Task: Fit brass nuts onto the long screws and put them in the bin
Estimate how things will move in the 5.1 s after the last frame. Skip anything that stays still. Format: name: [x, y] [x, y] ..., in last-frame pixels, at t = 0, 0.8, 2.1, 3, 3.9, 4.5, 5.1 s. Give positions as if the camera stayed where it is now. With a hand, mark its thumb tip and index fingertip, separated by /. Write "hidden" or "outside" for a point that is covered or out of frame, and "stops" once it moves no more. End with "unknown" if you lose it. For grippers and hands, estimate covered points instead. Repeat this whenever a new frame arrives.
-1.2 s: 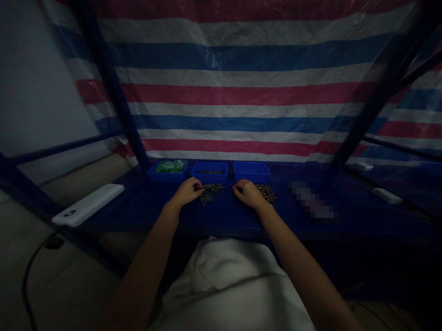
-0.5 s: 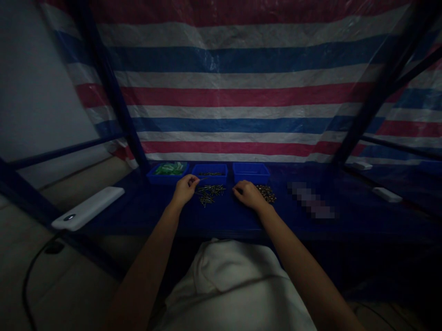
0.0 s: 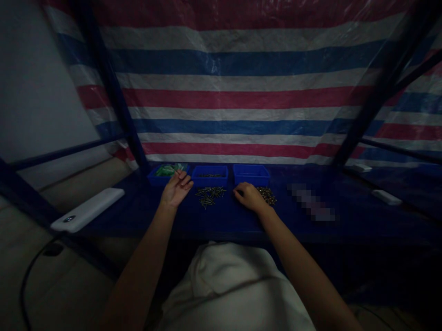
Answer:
long metal screw: hidden hidden hidden [193, 183] [188, 185] [188, 172] hidden
left hand: [181, 171]/[181, 175] [201, 192]/[200, 192] [196, 184]/[201, 180] [197, 182]/[197, 182] [191, 183]/[191, 185] [190, 173]/[191, 175] [202, 189]/[200, 190]

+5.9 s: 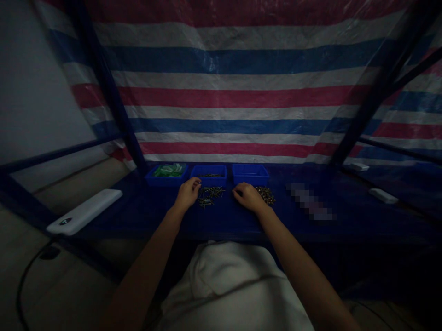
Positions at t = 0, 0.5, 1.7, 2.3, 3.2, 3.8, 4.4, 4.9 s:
long metal screw: [199, 186] [186, 195] [194, 170] hidden hidden hidden hidden hidden
long metal screw: hidden hidden hidden hidden [193, 190] [193, 174] [178, 170] hidden
left hand: [200, 186]/[202, 184] [185, 194]/[183, 196] [193, 171]/[198, 173] [185, 196]/[181, 197] [190, 195]/[189, 194] [194, 176]/[190, 176] [181, 166]/[180, 174] [196, 180]/[193, 181]

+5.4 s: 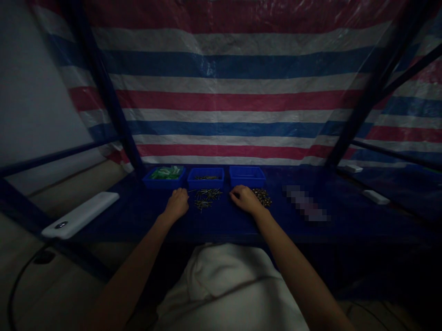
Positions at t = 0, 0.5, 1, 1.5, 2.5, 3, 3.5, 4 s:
long metal screw: [189, 194] [192, 191] [192, 180] [187, 170] hidden hidden hidden hidden
left hand: [186, 197]/[187, 198] [184, 194]/[188, 194] [188, 183]/[189, 184] [188, 175]/[189, 174] [196, 193]/[194, 193] [192, 192]/[193, 193] [196, 188]/[197, 188] [194, 188]/[195, 188]

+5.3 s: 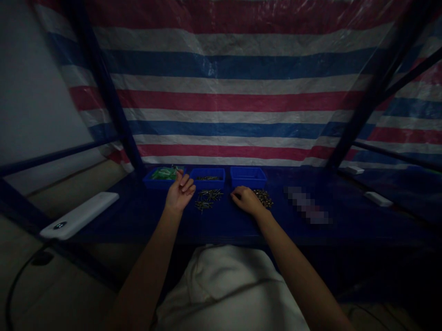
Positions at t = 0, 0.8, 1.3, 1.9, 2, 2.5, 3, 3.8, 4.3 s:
long metal screw: hidden hidden hidden [188, 198] [191, 195] [190, 180] [194, 167] hidden hidden
left hand: [180, 170]/[186, 172] [199, 187]/[197, 186] [195, 196]/[192, 196] [187, 198]/[187, 199] [185, 199]/[187, 200] [189, 181]/[188, 182] [193, 173]/[190, 173] [199, 181]/[198, 181] [200, 194]/[200, 194]

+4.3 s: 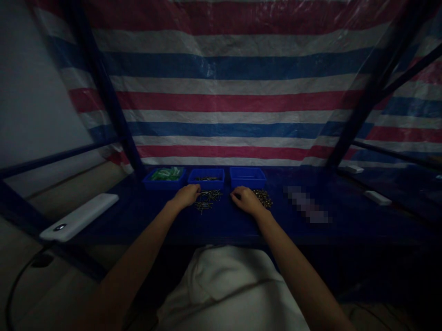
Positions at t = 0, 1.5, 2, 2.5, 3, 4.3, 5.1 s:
long metal screw: hidden [196, 176] [189, 172] [193, 166] hidden hidden hidden
left hand: [199, 194]/[200, 194] [198, 177]/[198, 180] [189, 175]/[189, 174] [195, 171]/[194, 176] [194, 191]/[193, 192] [202, 205]/[203, 205] [202, 197]/[202, 199]
right hand: [232, 196]/[231, 197] [232, 195]/[231, 197] [233, 194]/[232, 196] [232, 195]/[231, 197] [229, 195]/[228, 196] [220, 192]/[219, 192] [222, 191]/[220, 192]

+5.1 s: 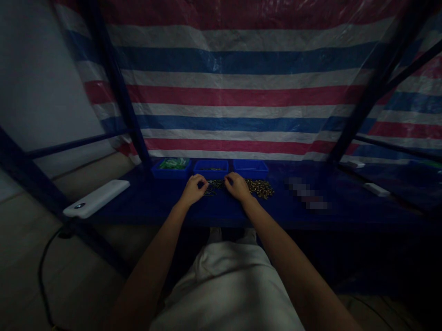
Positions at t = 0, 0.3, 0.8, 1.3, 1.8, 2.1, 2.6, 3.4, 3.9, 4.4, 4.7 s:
long metal screw: [209, 185] [204, 170] [197, 166] [198, 161] [192, 195] [192, 195] [193, 195] [195, 172] [198, 163] [200, 152] hidden
left hand: [207, 184]/[207, 186] [201, 173]/[200, 175] [197, 167]/[197, 168] [199, 164]/[197, 166] [197, 176]/[197, 175] [192, 192]/[195, 192] [191, 194]/[196, 195] [197, 174]/[196, 172] [199, 167]/[193, 165] [201, 157]/[196, 154] [203, 167]/[202, 162]

